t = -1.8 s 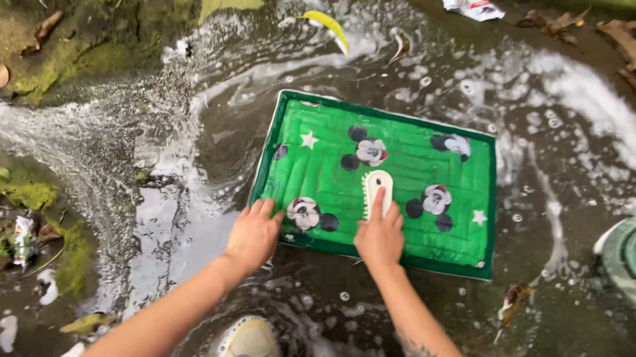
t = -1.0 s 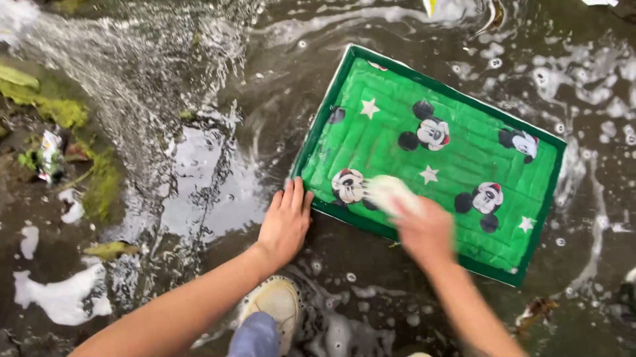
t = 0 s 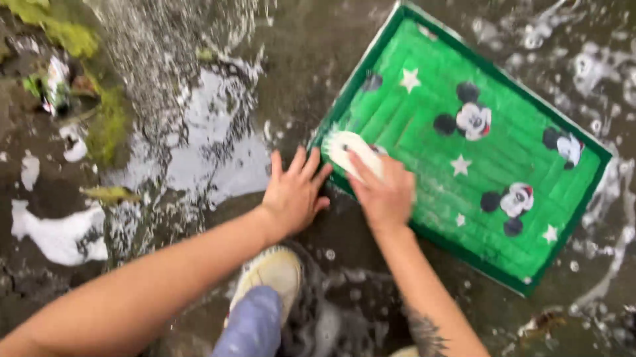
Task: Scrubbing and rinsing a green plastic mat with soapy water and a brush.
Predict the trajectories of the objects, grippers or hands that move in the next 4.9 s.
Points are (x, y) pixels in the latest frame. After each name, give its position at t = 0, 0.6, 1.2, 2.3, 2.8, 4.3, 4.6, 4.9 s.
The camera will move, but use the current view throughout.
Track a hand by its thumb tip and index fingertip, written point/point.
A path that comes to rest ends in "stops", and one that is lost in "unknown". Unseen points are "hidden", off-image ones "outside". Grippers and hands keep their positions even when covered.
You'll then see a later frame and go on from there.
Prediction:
white scrub brush: (365, 165) (435, 215) (437, 228) (400, 165) (444, 198) (518, 230) (389, 140) (441, 132)
left hand: (325, 200)/(329, 162) (319, 196)/(321, 158) (320, 202)/(324, 163) (333, 211)/(330, 158) (339, 212)/(345, 163) (342, 215)/(343, 163) (340, 221)/(344, 165) (352, 219)/(354, 169)
right hand: (354, 180)/(352, 154) (416, 225)/(407, 198) (412, 229)/(410, 206) (384, 178)/(384, 153) (420, 209)/(426, 186) (484, 218)/(505, 200) (381, 150)/(379, 123) (422, 144)/(434, 112)

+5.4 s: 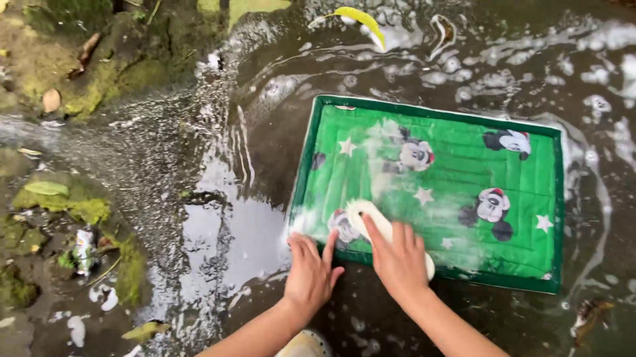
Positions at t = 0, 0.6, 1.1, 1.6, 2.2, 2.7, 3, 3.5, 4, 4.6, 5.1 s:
white scrub brush: (390, 238) (393, 167) (387, 151) (376, 184) (481, 196) (474, 185) (369, 172) (361, 171) (382, 168) (402, 144) (399, 152)
left hand: (339, 267)/(331, 227) (340, 267)/(331, 227) (338, 267)/(324, 230) (335, 264)/(326, 226) (333, 263)/(325, 223) (336, 231)/(327, 195) (339, 229)/(330, 196) (342, 232)/(335, 199) (341, 231)/(334, 199) (340, 238)/(333, 201) (338, 237)/(333, 198)
right hand: (376, 246)/(364, 216) (386, 182)/(379, 149) (378, 164)/(371, 133) (372, 188)/(360, 161) (464, 199)/(472, 165) (458, 187)/(462, 159) (366, 170)/(371, 147) (363, 177)/(369, 149) (376, 168)/(380, 143) (396, 150)/(393, 119) (406, 156)/(403, 124)

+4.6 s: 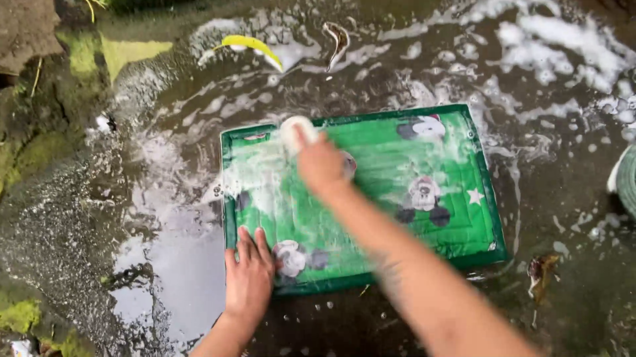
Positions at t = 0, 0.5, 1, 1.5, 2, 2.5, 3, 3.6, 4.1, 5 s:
white scrub brush: (314, 148) (313, 157) (347, 154) (351, 183) (309, 157) (236, 157) (257, 145) (255, 130) (341, 106) (257, 128)
left hand: (276, 262)/(256, 227) (273, 261)/(255, 225) (273, 254)/(255, 220) (310, 264)/(282, 187) (313, 262)/(281, 198) (299, 245)/(263, 213) (306, 255)/(265, 219) (304, 256)/(261, 222) (306, 256)/(262, 219) (308, 255)/(264, 215)
right hand: (310, 155)/(298, 125) (320, 159)/(307, 129) (337, 170)/(338, 129) (353, 193)/(345, 159) (308, 159)/(303, 130) (238, 158)/(218, 131) (256, 152)/(231, 134) (251, 144)/(227, 118) (335, 123)/(312, 111) (259, 141)/(231, 126)

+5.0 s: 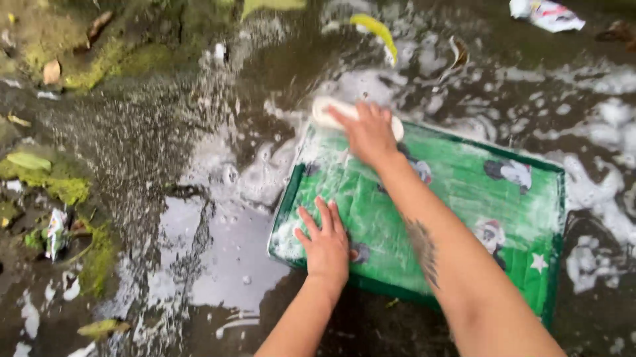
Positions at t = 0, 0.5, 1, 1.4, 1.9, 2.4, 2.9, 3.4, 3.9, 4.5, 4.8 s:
white scrub brush: (356, 120) (355, 138) (350, 136) (326, 183) (339, 180) (341, 168) (333, 213) (452, 295) (425, 288) (421, 280) (347, 249)
left hand: (354, 257)/(330, 203) (351, 254)/(327, 204) (309, 262)/(288, 231) (308, 268)/(291, 230) (298, 271)/(295, 225) (294, 280)/(295, 230) (269, 232)/(279, 215) (279, 233)/(294, 205) (294, 232)/(303, 179) (280, 213)/(287, 170) (287, 217)/(284, 172)
right hand: (352, 132)/(334, 110) (344, 148)/(325, 124) (340, 146)/(325, 119) (324, 189)/(298, 169) (335, 190)/(311, 165) (337, 176)/(316, 145) (328, 233)/(309, 199) (434, 300)/(410, 278) (418, 296)/(395, 274) (415, 291)/(389, 265) (332, 257)/(319, 238)

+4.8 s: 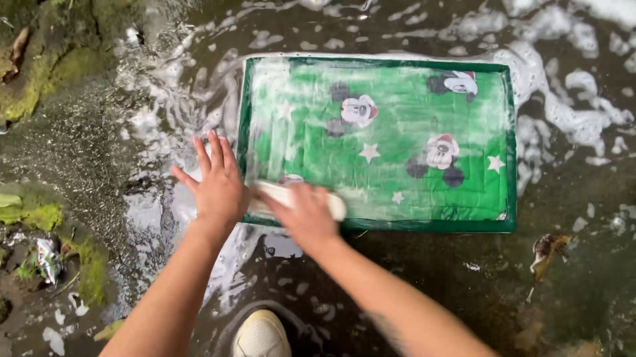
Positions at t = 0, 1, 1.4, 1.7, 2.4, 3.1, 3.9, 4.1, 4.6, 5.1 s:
white scrub brush: (298, 200) (363, 181) (328, 102) (331, 177) (492, 133) (475, 168) (361, 223) (377, 225) (347, 225) (443, 214)
left hand: (233, 185)/(216, 143) (309, 217)/(239, 172) (313, 222)/(243, 175) (312, 226)/(246, 174) (311, 227)/(241, 176) (312, 226)/(242, 177) (295, 250)/(244, 177) (297, 248)/(246, 176) (296, 249)/(243, 179) (310, 233)/(243, 179)
right hand: (286, 211)/(268, 197) (353, 187)/(327, 166) (320, 111)/(300, 84) (327, 185)/(299, 158) (479, 145)/(469, 119) (468, 181)/(449, 160) (357, 234)/(327, 225) (380, 241)/(344, 227) (350, 233)/(315, 221) (434, 225)/(406, 203)

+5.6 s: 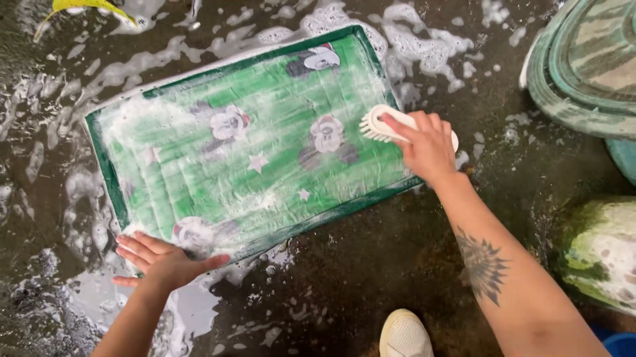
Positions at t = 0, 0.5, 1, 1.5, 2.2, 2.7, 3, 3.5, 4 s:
white scrub brush: (409, 129) (321, 145) (370, 125) (382, 151) (413, 143) (400, 100) (420, 151) (386, 94) (353, 52)
left hand: (227, 257)/(132, 236) (230, 255)/(135, 235) (347, 182)/(288, 123) (346, 201)/(292, 131) (349, 197)/(294, 128) (351, 200)/(295, 134) (351, 200)/(296, 133) (352, 202)/(298, 132) (351, 194)/(298, 127)
right hand: (400, 140)/(384, 120) (309, 162)/(299, 143) (365, 140)/(366, 101) (375, 167)/(377, 129) (401, 159)/(413, 120) (391, 116)/(394, 76) (412, 164)/(420, 128) (383, 111)/(384, 66) (343, 64)/(346, 15)

